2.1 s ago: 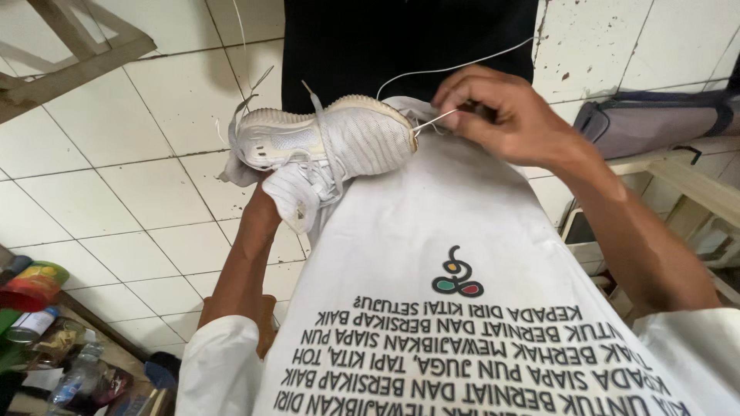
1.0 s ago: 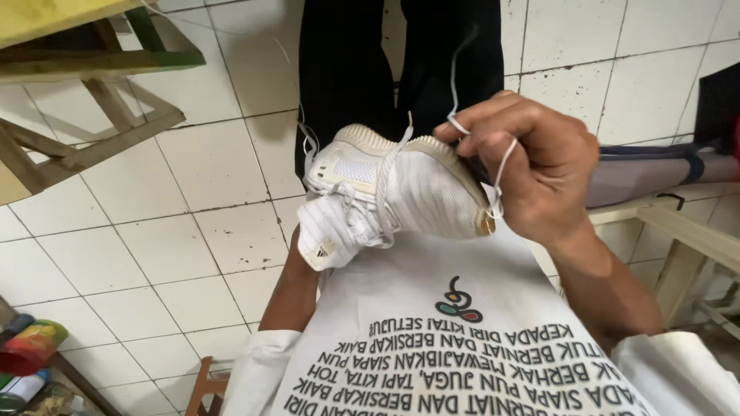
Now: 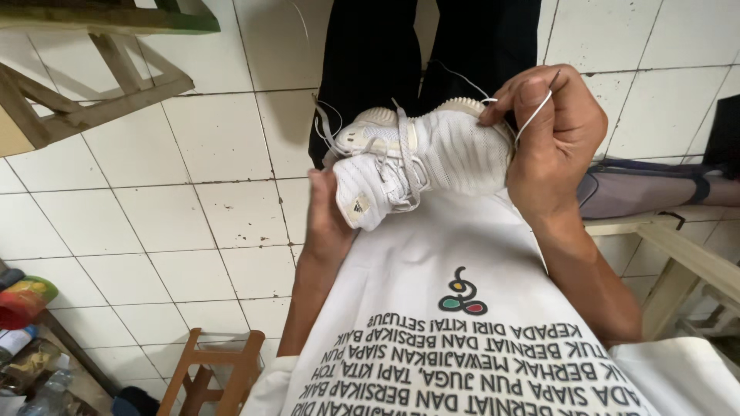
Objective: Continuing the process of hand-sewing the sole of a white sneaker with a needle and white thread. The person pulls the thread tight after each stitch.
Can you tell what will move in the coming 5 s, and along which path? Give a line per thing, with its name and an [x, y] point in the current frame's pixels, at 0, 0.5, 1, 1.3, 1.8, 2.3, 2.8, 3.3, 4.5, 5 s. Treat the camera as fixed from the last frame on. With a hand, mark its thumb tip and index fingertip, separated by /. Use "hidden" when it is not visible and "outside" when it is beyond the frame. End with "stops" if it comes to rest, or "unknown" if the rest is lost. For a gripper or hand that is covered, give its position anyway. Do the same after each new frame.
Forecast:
white sneaker: [416, 156] [325, 124] [331, 135] [356, 157] [391, 161] [350, 183] [347, 185] [343, 171] [305, 144] [341, 169]
sewing awl needle with handle: hidden hidden [556, 129] [542, 191] [507, 136] [452, 164] [452, 159] [456, 153] [508, 142] [458, 220]
white thread: [530, 118] [534, 110] [471, 142] [463, 200] [461, 172] [420, 191] [422, 181] [413, 173] [417, 126] [417, 126]
left hand: [312, 178]/[357, 145] [309, 132]/[288, 173] [311, 141]/[285, 179] [327, 154]/[310, 189] [307, 171]/[345, 161] [255, 90]/[260, 83] [301, 59]/[307, 64] [304, 83]/[297, 63] [368, 199]/[352, 171] [371, 218]/[371, 201]
right hand: [536, 85]/[511, 112] [646, 34]/[619, 65] [518, 141]/[513, 123] [496, 215]/[485, 213] [464, 148]/[463, 143] [409, 172]/[415, 171] [411, 167]/[418, 159] [410, 157]/[417, 154] [492, 148]/[500, 128] [452, 230]/[439, 212]

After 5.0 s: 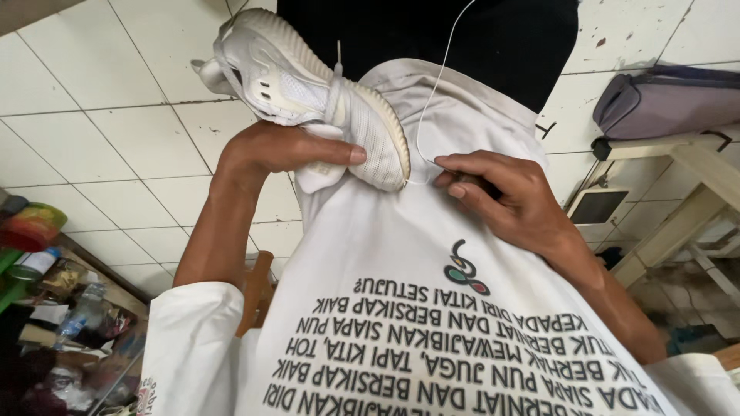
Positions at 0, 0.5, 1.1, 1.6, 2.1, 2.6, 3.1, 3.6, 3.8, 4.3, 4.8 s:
white sneaker: [310, 102] [311, 95] [304, 88] [298, 86] [300, 83] [295, 94] [288, 97] [291, 92] [298, 114] [303, 111] [322, 84]
sewing awl needle with handle: [465, 178] [456, 183] [435, 167] [433, 164] [447, 166] [440, 174] [427, 170] [424, 161] [423, 164] [421, 152] [482, 109]
left hand: [354, 175]/[352, 141] [363, 170]/[367, 132] [365, 164]/[372, 118] [369, 165]/[375, 118] [364, 152]/[377, 117] [362, 164]/[371, 122] [359, 180]/[381, 144] [366, 183]/[375, 125] [370, 189]/[378, 137] [373, 174]/[382, 142] [330, 183]/[319, 141]
right hand: [456, 190]/[441, 166] [443, 196]/[428, 175] [441, 182]/[418, 160] [446, 176]/[423, 160] [456, 190]/[435, 161] [447, 206]/[436, 169] [438, 196]/[428, 172] [433, 175]/[425, 170] [434, 181]/[430, 176] [425, 166]/[421, 164] [476, 127]/[465, 130]

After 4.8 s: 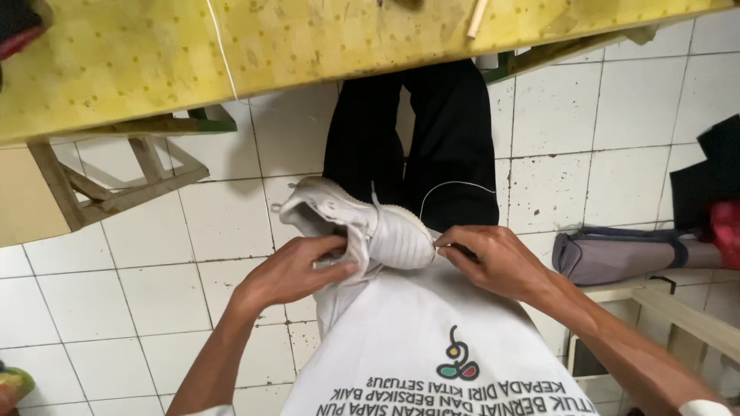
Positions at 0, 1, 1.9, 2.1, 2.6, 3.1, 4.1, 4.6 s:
white sneaker: [358, 226] [372, 218] [354, 245] [355, 254] [362, 261] [362, 257] [359, 238] [349, 241]
sewing awl needle with handle: [449, 245] [453, 235] [457, 268] [460, 264] [465, 267] [466, 271] [447, 256] [450, 249]
white thread: [444, 184] [333, 212] [442, 185] [441, 186] [445, 188] [447, 186] [436, 185] [427, 191]
left hand: [357, 276]/[353, 261] [316, 211]/[309, 217] [370, 279]/[365, 278] [373, 282]/[368, 279] [334, 245]/[332, 236] [337, 235]/[335, 221] [369, 280]/[367, 260] [356, 272]/[350, 255]
right hand: [447, 255]/[441, 257] [450, 249]/[443, 240] [451, 278]/[444, 272] [452, 275]/[447, 268] [459, 277]/[452, 272] [457, 281]/[450, 277] [452, 266]/[455, 263] [442, 258]/[450, 252]

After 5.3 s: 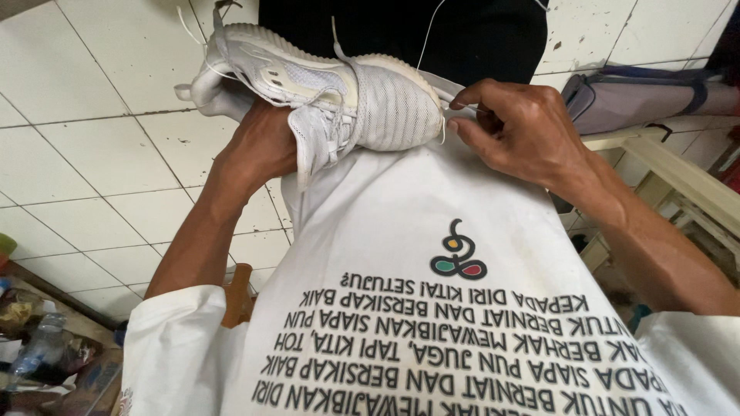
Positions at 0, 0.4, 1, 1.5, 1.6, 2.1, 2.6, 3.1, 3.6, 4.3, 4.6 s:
white sneaker: [324, 95] [321, 85] [323, 79] [331, 81] [336, 75] [339, 73] [332, 80] [308, 78] outside [292, 24] [284, 45]
sewing awl needle with handle: [468, 107] [468, 97] [466, 93] [463, 92] [467, 91] [567, 151] [537, 102] [549, 129] [482, 70] [668, 44] [581, 82]
white thread: [430, 25] [431, 14] [434, 13] [438, 16] [444, 11] [482, 123] [468, 76] [481, 114] [436, 43] [528, 48] [480, 72]
left hand: [333, 140]/[329, 122] [321, 124]/[318, 113] [317, 118]/[313, 110] [332, 117]/[319, 120] [340, 115]/[326, 116] [332, 113]/[334, 105] [335, 114]/[332, 112] [288, 106]/[283, 120] [225, 58]/[222, 26] [254, 59]/[251, 34] [253, 71]/[241, 35]
right hand: [459, 126]/[456, 112] [461, 114]/[457, 103] [471, 102]/[462, 94] [475, 103]/[454, 68] [484, 101]/[453, 73] [573, 157]/[540, 152] [512, 112]/[512, 93] [516, 165]/[509, 165] [445, 94]/[417, 51] [642, 32]/[638, 34] [550, 88]/[550, 78]

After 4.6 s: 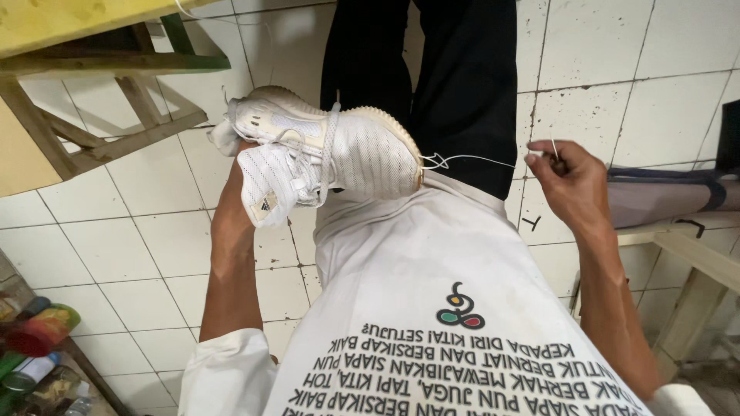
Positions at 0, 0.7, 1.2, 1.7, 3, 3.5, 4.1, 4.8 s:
white sneaker: [324, 150] [385, 204] [407, 214] [420, 206] [393, 204] [362, 160] [351, 156] [348, 161]
sewing awl needle with handle: [557, 159] [585, 170] [514, 171] [522, 165] [500, 198] [499, 181] [499, 165] [456, 213]
white thread: [474, 158] [503, 217] [476, 193] [485, 183] [464, 225] [471, 121] [403, 116] [403, 116]
left hand: [302, 168]/[295, 146] [321, 179]/[339, 173] [342, 203]/[348, 194] [261, 154]/[271, 169] [305, 155]/[309, 151] [376, 238]/[385, 229] [391, 211]/[384, 180] [387, 210]/[391, 177]
right hand: [533, 166]/[532, 159] [514, 203]/[528, 186] [478, 178]/[480, 177] [488, 168]/[487, 168] [460, 211]/[469, 205] [430, 235]/[438, 224] [491, 176]/[491, 155] [450, 225]/[427, 207]

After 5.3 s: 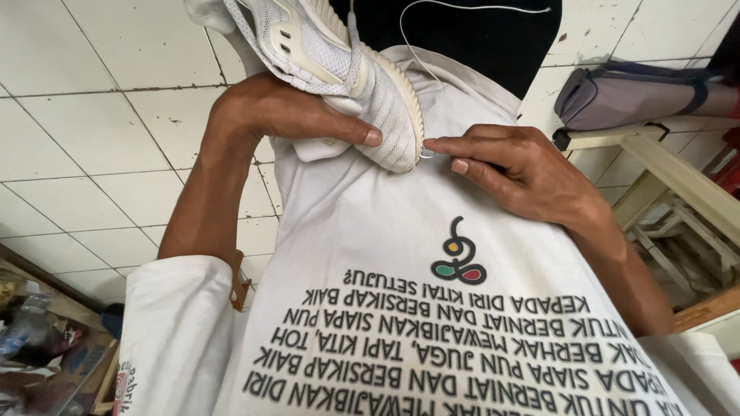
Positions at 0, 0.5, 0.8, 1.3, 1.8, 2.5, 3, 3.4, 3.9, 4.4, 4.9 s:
white sneaker: [331, 75] [327, 75] [329, 79] [324, 76] [334, 104] [311, 95] [349, 59] [365, 30] [387, 64] [380, 43] [391, 40]
sewing awl needle with handle: [460, 156] [459, 150] [458, 153] [454, 153] [428, 159] [406, 167] [482, 112] [490, 90] [502, 103] stops
white thread: [422, 6] [422, 6] [422, 6] [422, 6] [422, 6] [422, 6] [422, 6] [422, 6] [502, 57] [320, 30] outside
left hand: [381, 149]/[386, 99] [379, 149]/[389, 106] [380, 150]/[388, 109] [376, 162]/[393, 123] [382, 170]/[390, 128] [368, 180]/[378, 144] [390, 155]/[368, 109] outside outside [235, 23]/[233, 20] outside
right hand: [457, 172]/[427, 147] [458, 168]/[425, 147] [456, 169]/[423, 149] [457, 170]/[432, 151] [447, 171]/[432, 161] [420, 174]/[414, 171] [480, 128]/[472, 120] [487, 104]/[473, 104] [491, 117]/[486, 111] [495, 113]/[492, 110] [501, 113]/[494, 112]

